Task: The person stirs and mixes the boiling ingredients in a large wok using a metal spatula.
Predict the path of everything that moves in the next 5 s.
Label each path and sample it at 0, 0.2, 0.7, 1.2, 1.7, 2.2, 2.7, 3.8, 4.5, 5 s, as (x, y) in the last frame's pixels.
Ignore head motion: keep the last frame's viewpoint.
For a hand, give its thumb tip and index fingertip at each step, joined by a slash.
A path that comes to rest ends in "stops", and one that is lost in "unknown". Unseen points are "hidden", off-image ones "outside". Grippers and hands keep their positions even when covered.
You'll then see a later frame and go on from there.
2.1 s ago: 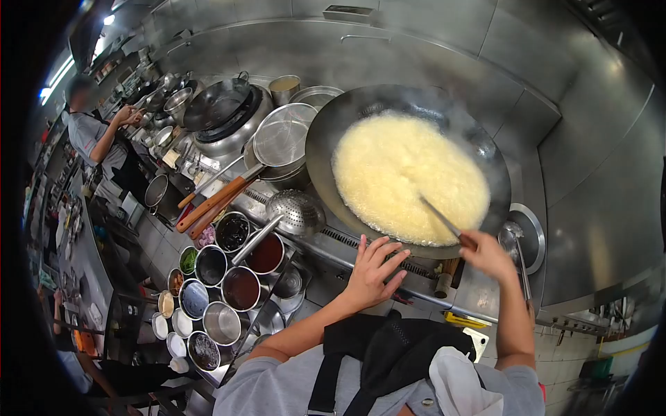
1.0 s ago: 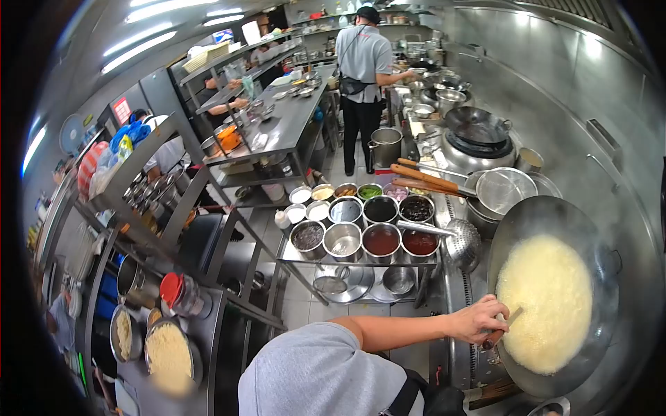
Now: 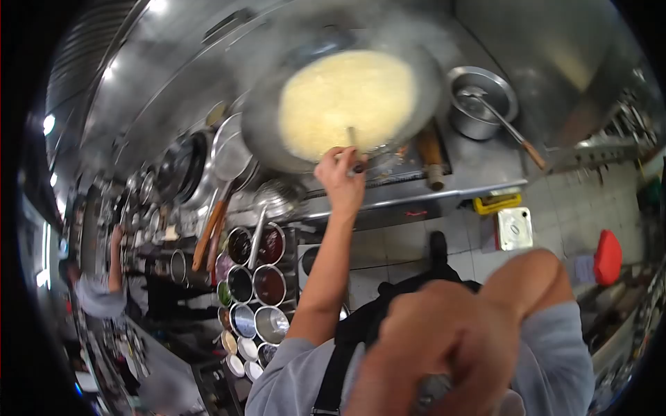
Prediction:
long metal spatula with wooden handle: (353, 140) (349, 141) (364, 141) (362, 135) (358, 137) (361, 134) (366, 131) (353, 122) (345, 79) (372, 107)
left hand: (364, 157)/(356, 147) (359, 160)/(353, 146) (367, 154)/(359, 143) (366, 153)/(357, 142) (364, 152)/(357, 142) (366, 154)/(358, 141) (366, 154)/(358, 141) (361, 156)/(354, 134) (346, 167)/(348, 150) (346, 165)/(348, 151)
right hand: outside outside (549, 380)/(539, 386) (587, 329)/(561, 326) (550, 308)/(529, 315) (571, 262)/(544, 268) (577, 216)/(546, 217) (362, 168)/(352, 151) (370, 88)/(365, 82) (406, 117)/(401, 106)

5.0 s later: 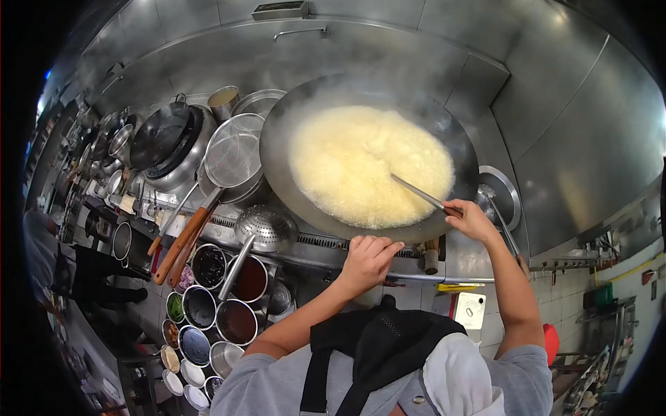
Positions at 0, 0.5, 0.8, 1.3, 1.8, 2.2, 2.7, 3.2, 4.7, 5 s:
long metal spatula with wooden handle: (418, 192) (458, 219) (473, 188) (422, 138) (432, 152) (470, 183) (430, 216) (383, 146) (470, 207) (467, 180)
left hand: (389, 254)/(401, 244) (399, 251)/(405, 242) (391, 258)/(402, 250) (394, 258)/(402, 238) (392, 258)/(402, 239) (391, 258)/(402, 240) (388, 266)/(397, 256) (376, 264)/(388, 260) (344, 329)/(350, 333) (334, 311)/(327, 309)
right hand: (449, 217)/(445, 203) (510, 240)/(501, 225) (511, 209)/(505, 196) (451, 155)/(444, 143) (461, 168)/(455, 157) (506, 206)/(498, 191) (482, 231)/(472, 216) (412, 164)/(408, 153) (513, 226)/(506, 210) (498, 199)/(493, 186)

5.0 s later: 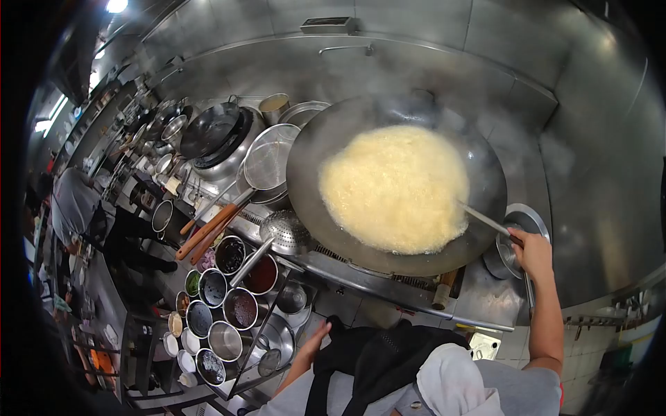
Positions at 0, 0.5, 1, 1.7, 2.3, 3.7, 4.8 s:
long metal spatula with wooden handle: (483, 218) (440, 168) (463, 204) (438, 258) (403, 169) (470, 257) (442, 156)
left hand: (329, 322)/(326, 319) (376, 290)/(383, 278) (384, 285)/(391, 273) (381, 292)/(388, 277) (375, 295)/(387, 274) (378, 290)/(389, 273) (378, 288)/(389, 269)
right hand: (513, 244)/(510, 228) (469, 192)/(465, 177) (491, 229)/(488, 213) (488, 286)/(481, 265) (426, 192)/(426, 180) (520, 289)/(515, 268) (478, 170)/(471, 162)

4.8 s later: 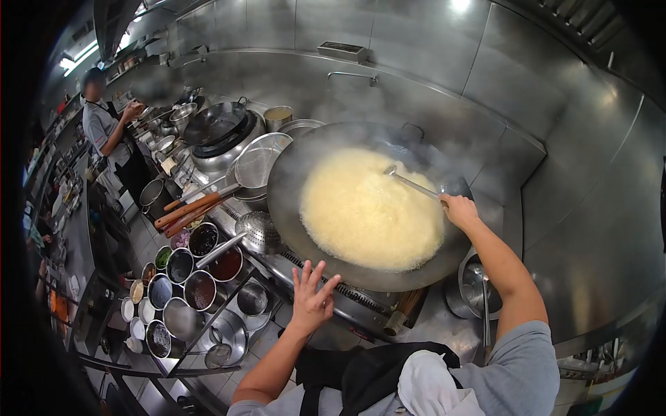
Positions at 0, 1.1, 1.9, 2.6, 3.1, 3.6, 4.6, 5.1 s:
long metal spatula with wooden handle: (414, 185) (465, 266) (435, 203) (407, 186) (441, 231) (405, 276) (387, 205) (379, 249)
right hand: (447, 203)/(441, 195) (514, 293)/(507, 275) (462, 222)/(457, 208) (435, 204)/(433, 195) (471, 253)/(470, 242) (448, 309)/(445, 291) (402, 228)/(404, 219) (402, 279)/(404, 266)

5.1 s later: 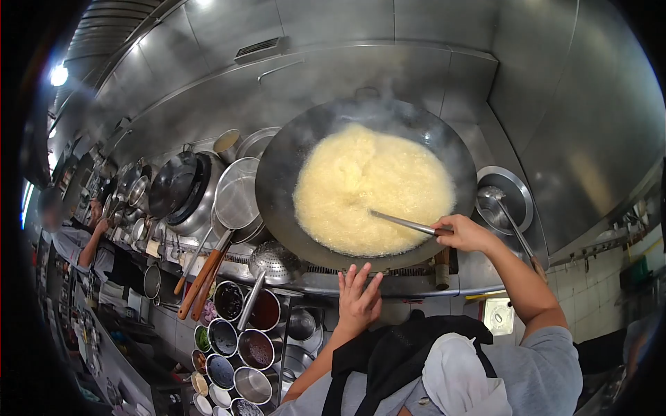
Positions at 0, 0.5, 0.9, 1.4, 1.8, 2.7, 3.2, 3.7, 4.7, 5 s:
long metal spatula with wooden handle: (404, 223) (451, 236) (465, 181) (420, 150) (384, 146) (499, 166) (448, 166) (393, 151) (457, 192) (475, 199)
right hand: (439, 238)/(433, 226) (505, 247)/(495, 234) (508, 192)/(501, 182) (455, 152)/(445, 145) (421, 151)/(412, 143) (548, 160)/(536, 149) (488, 171)/(480, 161) (430, 161)/(422, 152) (498, 240)/(491, 237) (511, 256)/(504, 250)

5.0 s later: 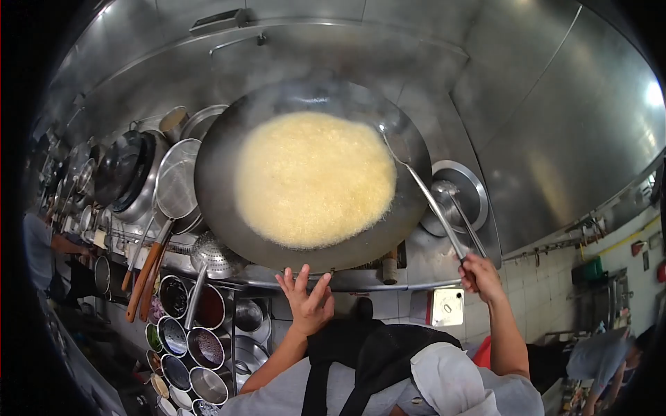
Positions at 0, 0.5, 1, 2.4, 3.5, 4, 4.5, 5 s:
long metal spatula with wooden handle: (430, 198) (469, 189) (473, 198) (458, 188) (343, 171) (323, 158) (399, 202) (428, 234)
right hand: (465, 260)/(458, 252) (501, 237)/(494, 230) (512, 236)/(505, 231) (506, 219)/(502, 202) (371, 191)/(368, 176) (352, 180)/(348, 168) (436, 227)/(430, 211) (473, 253)/(470, 240)

